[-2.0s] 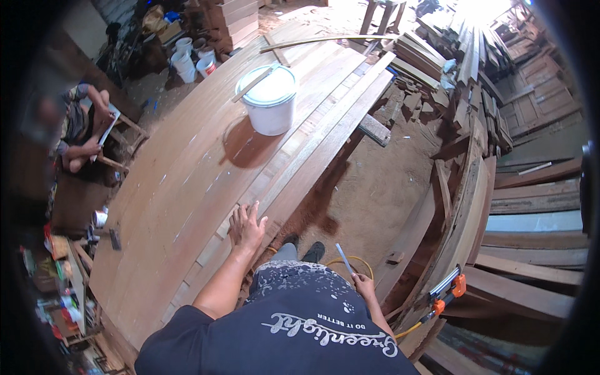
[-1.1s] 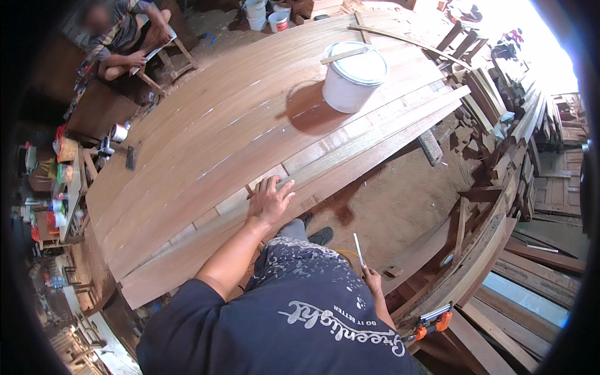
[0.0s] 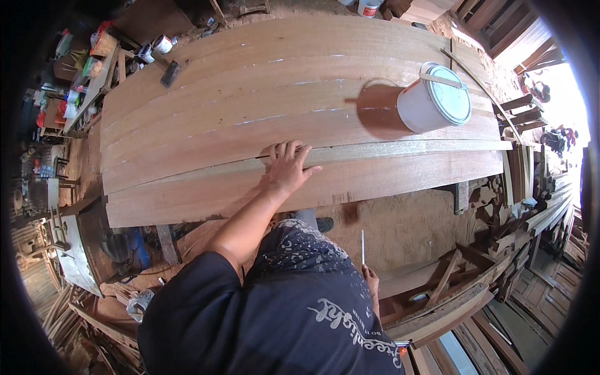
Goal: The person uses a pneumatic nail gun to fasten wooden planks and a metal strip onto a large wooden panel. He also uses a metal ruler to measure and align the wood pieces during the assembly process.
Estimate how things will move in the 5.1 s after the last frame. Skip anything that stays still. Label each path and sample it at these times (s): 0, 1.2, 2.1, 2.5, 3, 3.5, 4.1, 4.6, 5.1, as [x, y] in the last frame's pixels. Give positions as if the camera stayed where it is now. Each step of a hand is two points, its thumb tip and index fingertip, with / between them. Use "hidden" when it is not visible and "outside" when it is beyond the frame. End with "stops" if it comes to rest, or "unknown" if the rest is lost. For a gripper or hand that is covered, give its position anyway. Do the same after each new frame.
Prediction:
long narrow wooden strip: [314, 156] [302, 157] [303, 163] [307, 163] [321, 160] [361, 152] [384, 153] [422, 178] [456, 222]
metal try square with black handle: [364, 253] [363, 253] [367, 165] [367, 166] [362, 164] [362, 222] [338, 205] [357, 172] [357, 172]
left hand: [319, 170]/[308, 149] [293, 170]/[282, 150] [302, 176]/[283, 157] [302, 173]/[283, 157] [299, 174]/[281, 157] [296, 171]/[288, 149] [310, 179]/[304, 151] [327, 210]/[328, 178] [352, 233]/[369, 204]
right hand: [364, 265]/[362, 268] [366, 264]/[364, 268] [365, 158]/[368, 146] [364, 161]/[368, 146] [361, 162]/[366, 146] [366, 219]/[377, 209] [322, 212]/[334, 203] [355, 202]/[354, 193] [385, 217]/[392, 204]

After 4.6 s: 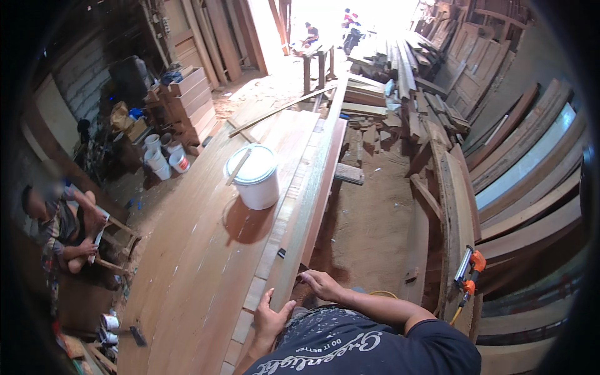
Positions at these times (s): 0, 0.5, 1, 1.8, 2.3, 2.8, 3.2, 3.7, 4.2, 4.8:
long narrow wooden strip: [306, 216] [343, 198] [402, 187] [448, 301] [507, 349] hidden hidden hidden hidden hidden
left hand: [294, 303]/[273, 290] [316, 293]/[298, 272] [319, 295]/[322, 270] [332, 236]/[338, 212] [507, 229]/[529, 226] [445, 311]/[456, 299] [357, 314]/[357, 305] [357, 317]/[350, 312] [400, 321]/[395, 314] [419, 334]/[414, 327]
right hand: [303, 278]/[298, 275] [317, 261]/[314, 250] [422, 250]/[420, 226] [501, 320]/[497, 308] unknown

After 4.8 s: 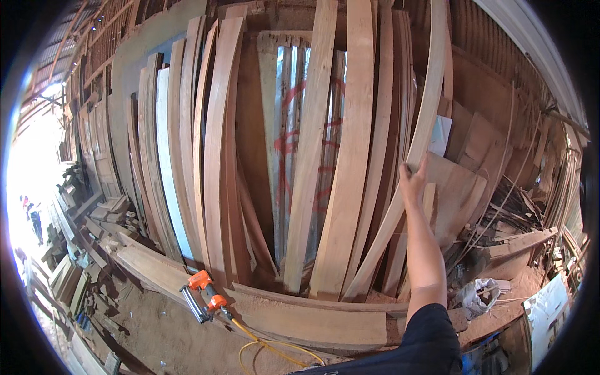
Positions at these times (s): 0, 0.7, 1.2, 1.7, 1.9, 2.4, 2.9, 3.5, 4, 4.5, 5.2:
long narrow wooden strip: [420, 141] [409, 151] [346, 147] [342, 129] [317, 130] [281, 153] [288, 170] stops
orange pneumatic nail gun with yellow hose: [203, 296] [203, 296] [203, 296] [203, 296] [203, 296] [203, 296] [203, 296] [206, 294] [216, 288] [221, 294] [216, 273]
left hand: [269, 351]/[264, 351] [268, 358]/[262, 359] [261, 364]/[255, 364] outside outside outside outside outside outside [166, 336]/[167, 342] [154, 319]/[154, 323]
right hand: [405, 165]/[428, 152] [397, 170]/[418, 160] [341, 175]/[362, 158] [326, 130]/[352, 116] [304, 140]/[330, 127] [274, 174]/[292, 159] [238, 241]/[248, 227] [223, 294]/[230, 285] [231, 294]/[240, 286] [233, 305]/[246, 294] [231, 288]/[242, 278]

